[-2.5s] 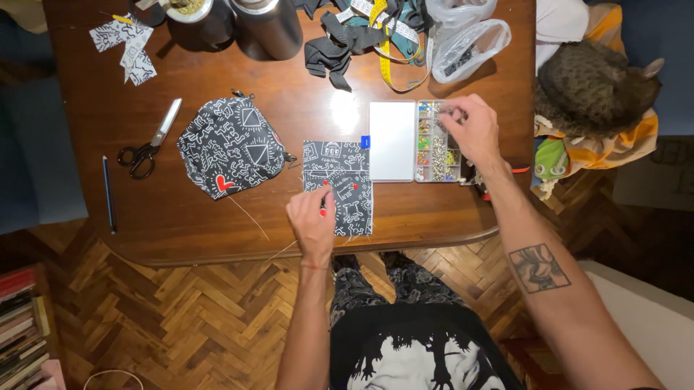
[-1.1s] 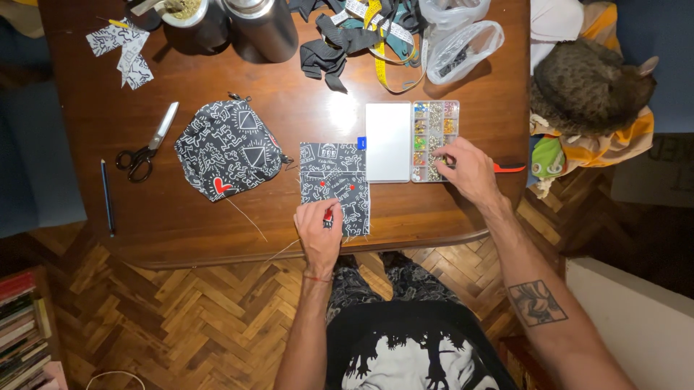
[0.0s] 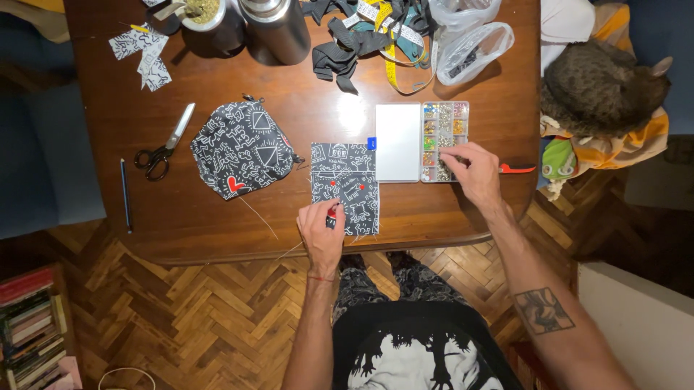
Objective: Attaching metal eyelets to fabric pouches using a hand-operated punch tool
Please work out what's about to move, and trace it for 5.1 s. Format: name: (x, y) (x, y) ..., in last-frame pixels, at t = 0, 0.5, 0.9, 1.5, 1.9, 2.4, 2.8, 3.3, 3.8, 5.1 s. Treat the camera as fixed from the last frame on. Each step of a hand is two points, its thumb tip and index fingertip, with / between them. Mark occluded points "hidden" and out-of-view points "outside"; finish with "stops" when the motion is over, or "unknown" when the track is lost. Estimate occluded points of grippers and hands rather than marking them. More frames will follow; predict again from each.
red-handled eyelet pliers: (507, 171) (507, 171) (507, 171) (507, 171) (507, 171) (507, 171) (507, 171) (507, 171) (495, 193) outside
left hand: (340, 207)/(340, 203) (382, 221)/(385, 211) (390, 227)/(391, 222) (369, 219)/(368, 216) (358, 218)/(358, 215) (342, 215)/(341, 212) (323, 210)/(321, 205) (302, 202)/(303, 199) (285, 203)/(282, 200) (430, 342)/(404, 319)
right hand: (441, 157)/(439, 151) (392, 213)/(388, 206) (395, 221)/(389, 226) (444, 164)/(445, 154) (443, 165)/(444, 156) (440, 162)/(445, 157) (447, 158)/(452, 151) (425, 217)/(428, 208) (479, 201)/(482, 202) (448, 305)/(440, 304)

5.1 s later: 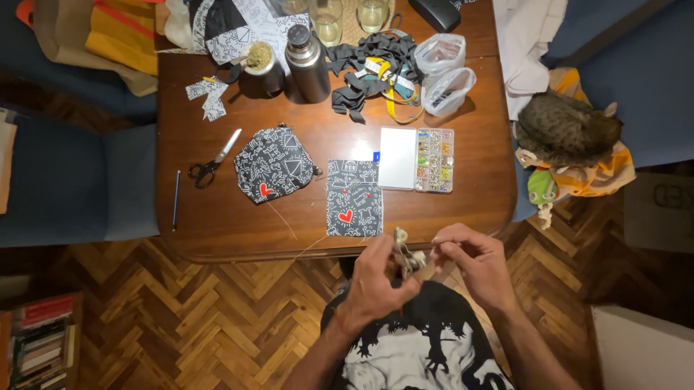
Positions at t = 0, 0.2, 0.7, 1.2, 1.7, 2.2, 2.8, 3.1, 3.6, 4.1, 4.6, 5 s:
red-handled eyelet pliers: (408, 261) (419, 272) (404, 259) (412, 274) (407, 267) (373, 263) (322, 243) (291, 238) (226, 213) (207, 192) (178, 180) (157, 171)
left hand: (422, 268)/(403, 261) (431, 286)/(405, 270) (410, 255)/(394, 245) (429, 298)/(415, 286) (428, 286)/(406, 264) (408, 283)/(386, 269) (354, 247)/(354, 252) (339, 250)/(329, 253) (310, 235)/(291, 236) (308, 225)/(287, 227) (296, 227)/(282, 228) (296, 226)/(278, 231)
right hand: (437, 249)/(431, 248) (436, 260)/(435, 251) (450, 273)/(450, 268) (435, 250)/(436, 248) (417, 248)/(425, 239) (392, 244)/(392, 223) (352, 199)/(351, 192) (347, 194)/(349, 194) (339, 210)/(342, 209) (337, 239)/(332, 236) (334, 244)/(332, 239) (335, 245)/(330, 241)

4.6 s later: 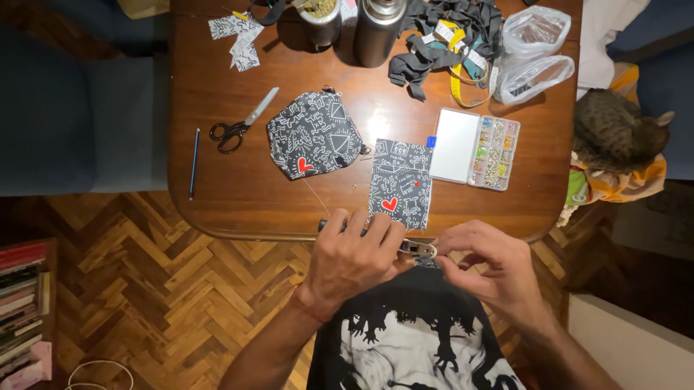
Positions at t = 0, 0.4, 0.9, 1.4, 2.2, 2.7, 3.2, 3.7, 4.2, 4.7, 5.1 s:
red-handled eyelet pliers: (410, 248) (414, 255) (416, 256) (410, 256) (428, 279) (429, 290) (444, 315) (466, 343) (480, 368) (487, 375) outside
left hand: (410, 247)/(382, 241) (424, 253)/(383, 247) (385, 231)/(387, 242) (425, 264)/(385, 248) (440, 283)/(454, 291) (452, 318)/(471, 313) (465, 341)/(479, 343) (479, 366)/(500, 366) outside outside outside/(508, 383)
right hand: (434, 262)/(434, 257) (441, 266)/(437, 262) (435, 264)/(446, 244) (439, 269)/(446, 244) (454, 296)/(463, 278) (481, 315)/(473, 306) (524, 344)/(496, 341) (538, 369)/(518, 362) (555, 382)/(525, 375) outside outside

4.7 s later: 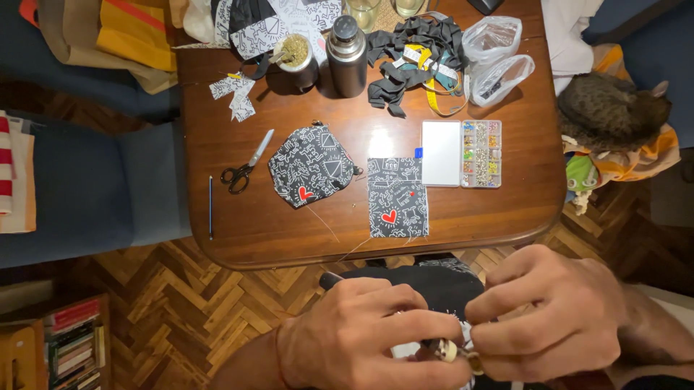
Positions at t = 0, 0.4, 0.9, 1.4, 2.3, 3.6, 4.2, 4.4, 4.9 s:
red-handled eyelet pliers: (442, 349) (450, 374) (458, 373) (452, 356) (470, 375) (407, 251) (412, 253) (410, 261) (417, 282)
left hand: (455, 360)/(459, 369) (460, 373)/(462, 353) (466, 384)/(473, 363) (457, 375)/(473, 384) (459, 372)/(481, 356) (450, 273)/(465, 270) (421, 259)/(411, 221) (418, 236)/(433, 207) (417, 243)/(423, 225)
right hand: (498, 369)/(487, 362) (511, 379)/(493, 381) (505, 385)/outside (515, 375)/(493, 372) (515, 381)/(500, 377) (461, 253)/(446, 232) (449, 224)/(433, 220) (434, 238)/(420, 232) (421, 243)/(418, 231)

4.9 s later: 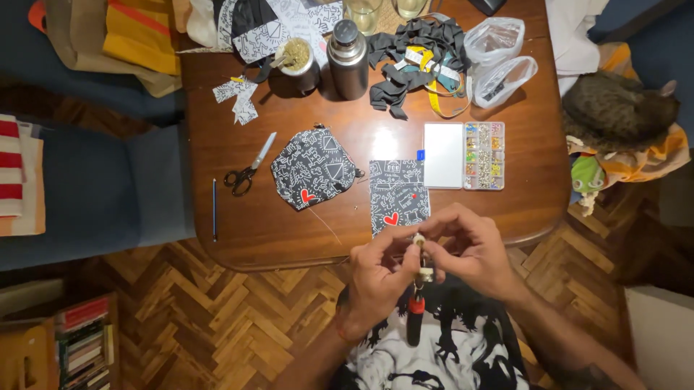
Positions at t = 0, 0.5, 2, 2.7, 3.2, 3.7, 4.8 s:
red-handled eyelet pliers: (419, 285) (425, 304) (420, 303) (412, 291) (422, 275) (477, 266) (473, 268)
left hand: (418, 246)/(424, 228) (419, 268)/(418, 261) (410, 267)/(409, 266) (408, 259)/(423, 248) (410, 249)/(429, 236) (447, 275)/(444, 259) (434, 233)/(431, 223)
right hand: (423, 246)/(420, 233) (425, 266)/(430, 257) (422, 268)/(419, 263) (430, 246)/(419, 225) (410, 308)/(427, 246) (458, 274)/(499, 243) (462, 284)/(452, 253)

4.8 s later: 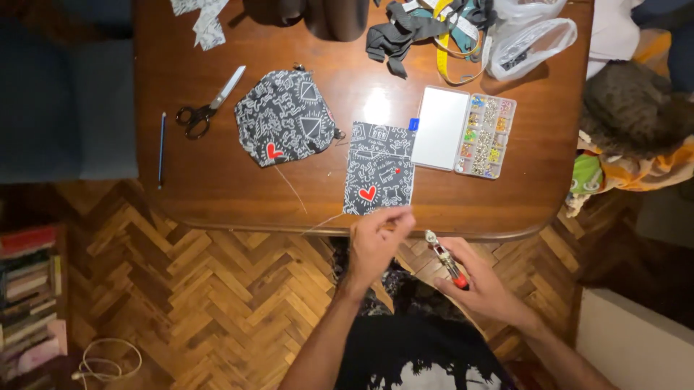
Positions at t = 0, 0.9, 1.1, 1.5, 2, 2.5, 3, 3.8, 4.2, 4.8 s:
red-handled eyelet pliers: (448, 263) (439, 249) (430, 246) (421, 240) (437, 227) (411, 196) (397, 194) (391, 192) (390, 193) (398, 194)
rectangular black patterned fabric pouch: (380, 169) (380, 169) (380, 169) (380, 169) (359, 187) (361, 188) (357, 187) (350, 186) stops
left hand: (413, 218)/(412, 205) (339, 166)/(340, 179) (297, 166)/(296, 173) (364, 194)/(362, 185) (356, 215)/(341, 202) (358, 204)/(352, 197) (360, 209)/(344, 204) (330, 212)/(316, 209) (367, 223)/(360, 208) (375, 198)/(366, 196)
right hand: (433, 279)/(428, 242) (421, 265)/(419, 235) (412, 264)/(411, 237) (405, 259)/(405, 229) (426, 250)/(424, 224) (416, 216)/(417, 206) (408, 210)/(408, 197) stops

